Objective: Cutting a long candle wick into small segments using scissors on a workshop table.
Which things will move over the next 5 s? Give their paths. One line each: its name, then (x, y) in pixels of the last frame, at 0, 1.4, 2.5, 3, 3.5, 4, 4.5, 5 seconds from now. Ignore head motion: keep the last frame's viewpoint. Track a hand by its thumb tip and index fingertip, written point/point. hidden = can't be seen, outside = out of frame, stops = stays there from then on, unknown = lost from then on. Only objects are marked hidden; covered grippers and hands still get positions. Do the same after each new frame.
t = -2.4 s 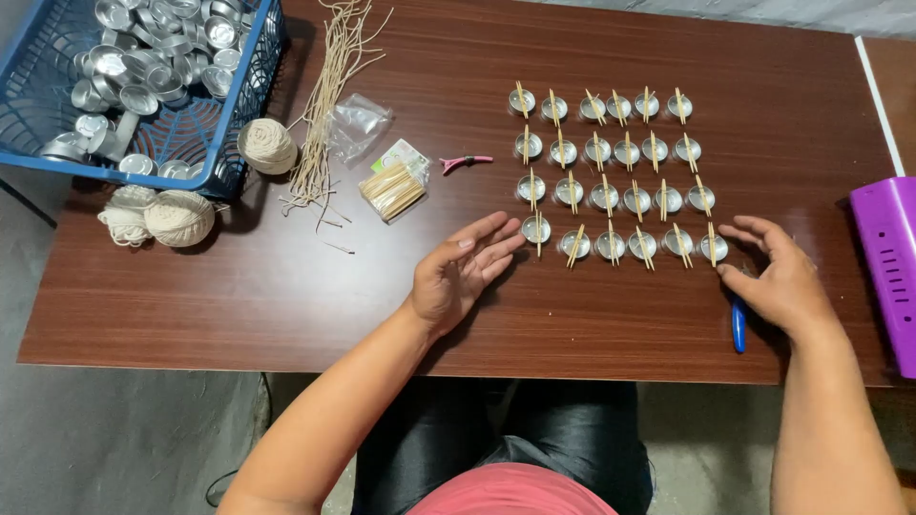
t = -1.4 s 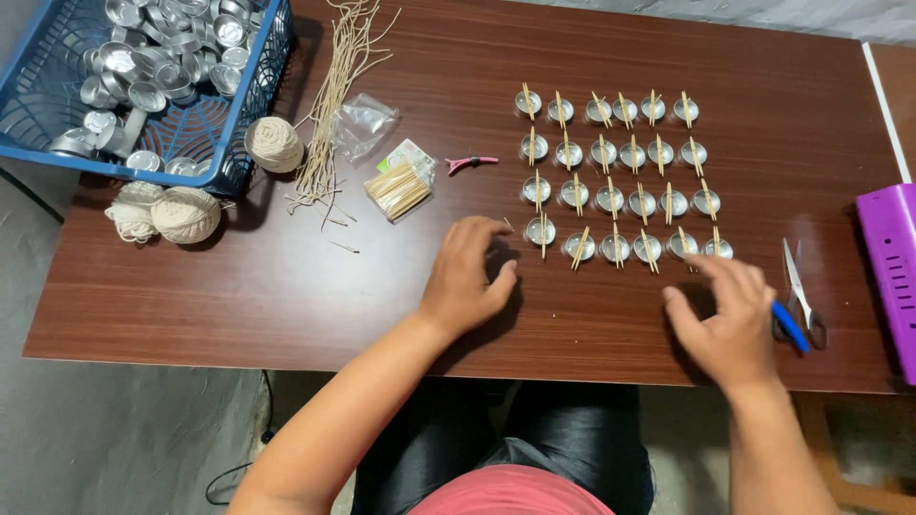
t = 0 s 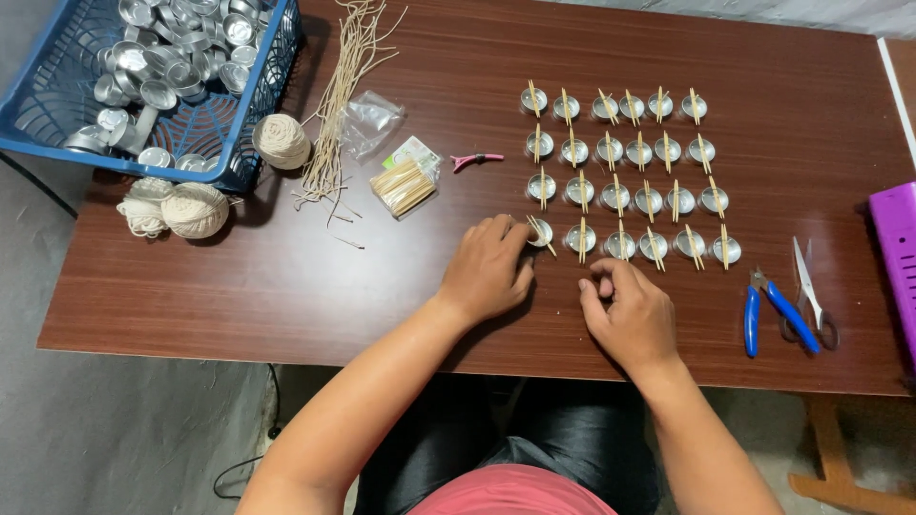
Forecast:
wooden stick wick holder: (542, 236) (558, 246) (543, 243) (544, 242) (539, 232) (555, 232) (550, 236) (543, 233)
left hand: (525, 262)/(530, 240) (546, 254)/(550, 247) (537, 253)/(539, 256) (539, 254)/(542, 256) (535, 245)/(537, 243) (523, 251)/(529, 237) (530, 263)/(521, 230) (529, 270)/(522, 237)
right hand: (586, 285)/(594, 271) (573, 233)/(562, 229) (537, 250)/(530, 250) (541, 240)/(536, 249) (550, 249)/(549, 236) (547, 261)/(541, 276) (550, 261)/(543, 279) (551, 250)/(543, 274)

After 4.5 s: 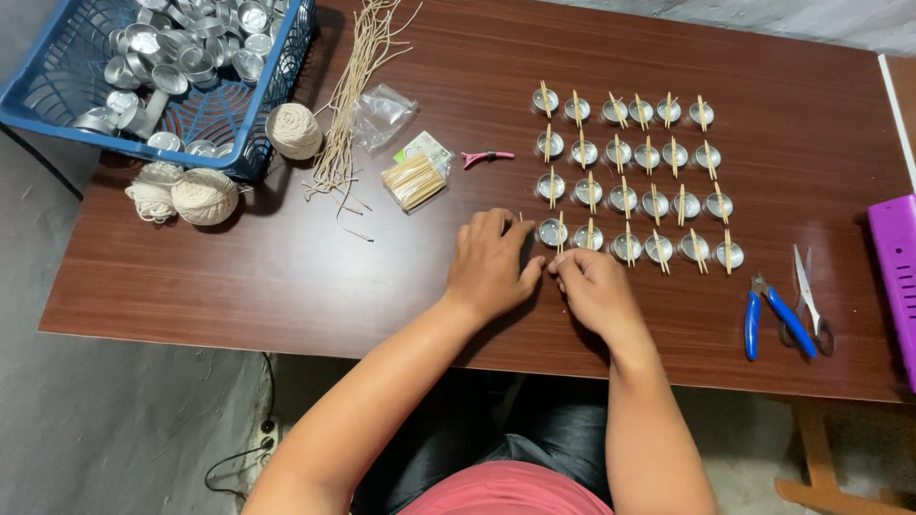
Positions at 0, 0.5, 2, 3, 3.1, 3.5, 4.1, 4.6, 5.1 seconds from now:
right hand: (558, 259)/(550, 277) (559, 249)/(550, 272) (580, 265)/(594, 269) (631, 279)/(645, 273) (707, 272)/(724, 261) (722, 279)/(760, 250) (712, 278)/(756, 249) (632, 319)/(633, 311) (709, 294)/(731, 273)

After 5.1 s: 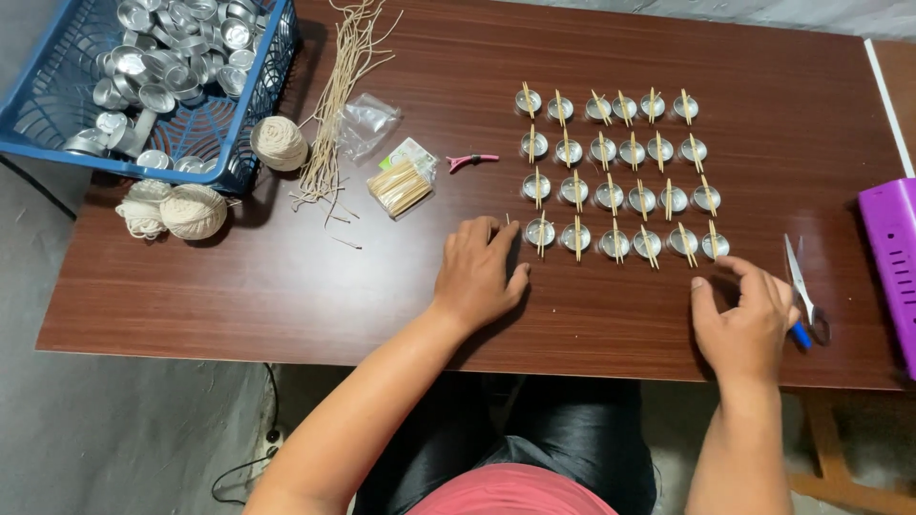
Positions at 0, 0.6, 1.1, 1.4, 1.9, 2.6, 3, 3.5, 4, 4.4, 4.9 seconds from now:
long white wick string: hidden hidden hidden hidden hidden hidden hidden hidden (266, 97) (277, 48) (487, 385)
packet of wooden toothpicks: (401, 185) (414, 172) (387, 164) (375, 176) stops
left hand: (522, 268)/(513, 228) (422, 199)/(402, 151) (378, 190)/(363, 150) (446, 205)/(451, 177) (492, 218)/(491, 224) (469, 253)/(471, 251) (339, 227)/(328, 217) (320, 205)/(307, 211) (223, 63)/(204, 57) (101, 82)/(57, 63) (466, 384)/(491, 386)
right hand: (701, 287)/(721, 265) (634, 297)/(637, 290) (628, 298)/(631, 289) (627, 297)/(631, 290) (628, 297)/(632, 286) (625, 296)/(630, 286) (625, 298)/(628, 290) (623, 297)/(627, 288) (625, 299)/(627, 290) (627, 299)/(628, 289) (492, 427)/(468, 435)

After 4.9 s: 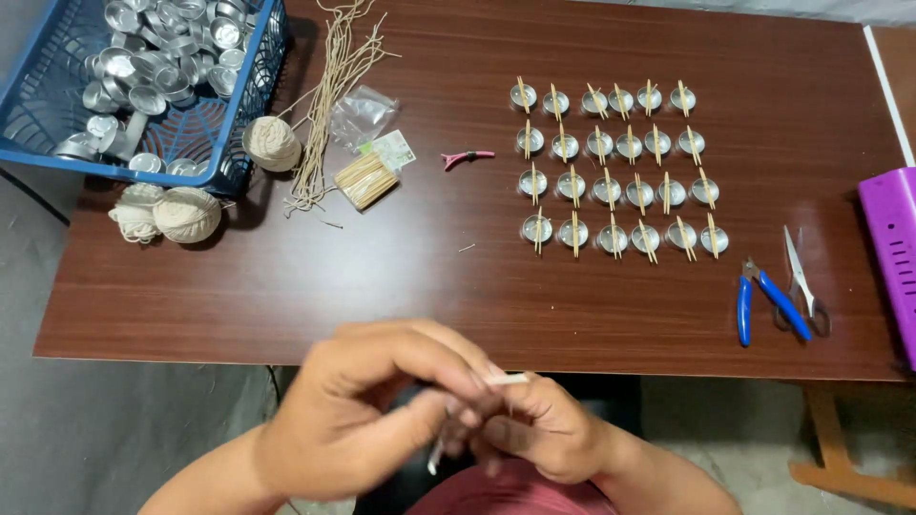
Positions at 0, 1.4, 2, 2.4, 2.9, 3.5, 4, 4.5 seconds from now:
long white wick string: (479, 389) (347, 303) (319, 306) (317, 309) (317, 309) (332, 329) (336, 332) (333, 338)
black-handled scissors: (801, 285) (801, 285) (803, 283) (818, 281) (861, 270) (528, 309) (478, 316) (475, 310)
left hand: (455, 392)/(480, 394) (479, 323)/(485, 314) (456, 308)/(457, 306) (458, 310)/(459, 309) (460, 306)/(461, 308) (477, 296)/(465, 308) (472, 303)/(474, 310) (459, 301)/(464, 301)
right hand: (487, 430)/(463, 438) (648, 298)/(635, 292) (805, 304)/(824, 289) (827, 304)/(829, 287) (835, 288)/(845, 295) (532, 332)/(533, 329) (506, 344)/(485, 319) (485, 338)/(480, 316)

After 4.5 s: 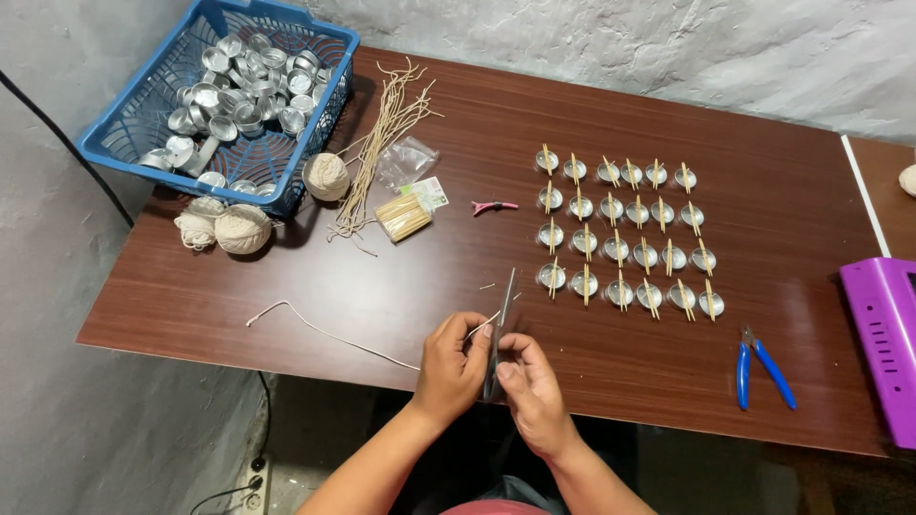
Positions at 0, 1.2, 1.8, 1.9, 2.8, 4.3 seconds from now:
long white wick string: (366, 351) (347, 318) (346, 318) stops
black-handled scissors: (498, 338) (518, 364) (514, 365) stops
left hand: (484, 328)/(487, 329) (481, 314)/(479, 321) (478, 315)/(479, 320) (478, 316)/(478, 322) (481, 314)/(467, 325) (477, 318)/(465, 330)
right hand: (503, 366)/(498, 347) (519, 408)/(512, 369) (513, 399)/(506, 368) (513, 401)/(504, 370) (509, 385)/(502, 365) (502, 400)/(494, 372)

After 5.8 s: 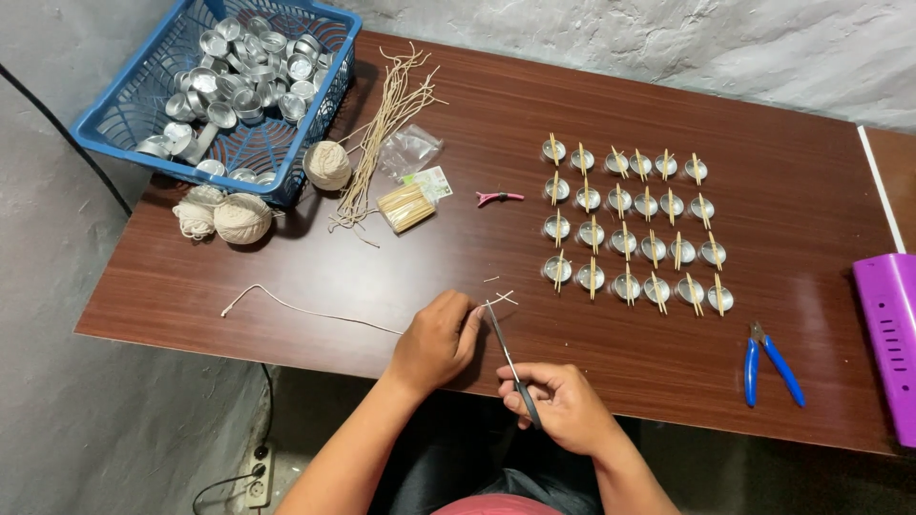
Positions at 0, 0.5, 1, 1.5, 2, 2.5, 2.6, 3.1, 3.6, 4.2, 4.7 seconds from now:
black-handled scissors: (512, 366) (513, 367) (513, 365) (517, 360) (531, 349) (517, 362) (515, 364) (513, 367) (514, 364) (523, 364) (514, 367)
left hand: (479, 310)/(471, 320) (480, 311)/(469, 321) (481, 312)/(468, 322) (474, 306)/(468, 313) (474, 310)/(468, 314) (473, 310)/(477, 295) (477, 311)/(474, 307) (482, 313)/(478, 310) (484, 317)/(481, 306) (473, 305)/(473, 304) (476, 309)/(474, 310)
right hand: (504, 399)/(496, 378) (504, 398)/(496, 378) (504, 392)/(496, 375) (508, 389)/(503, 381) (538, 359)/(514, 373) (510, 394)/(502, 379) (506, 396)/(500, 379) (503, 397)/(498, 380) (504, 397)/(498, 380) (509, 394)/(504, 376) (501, 400)/(497, 385)

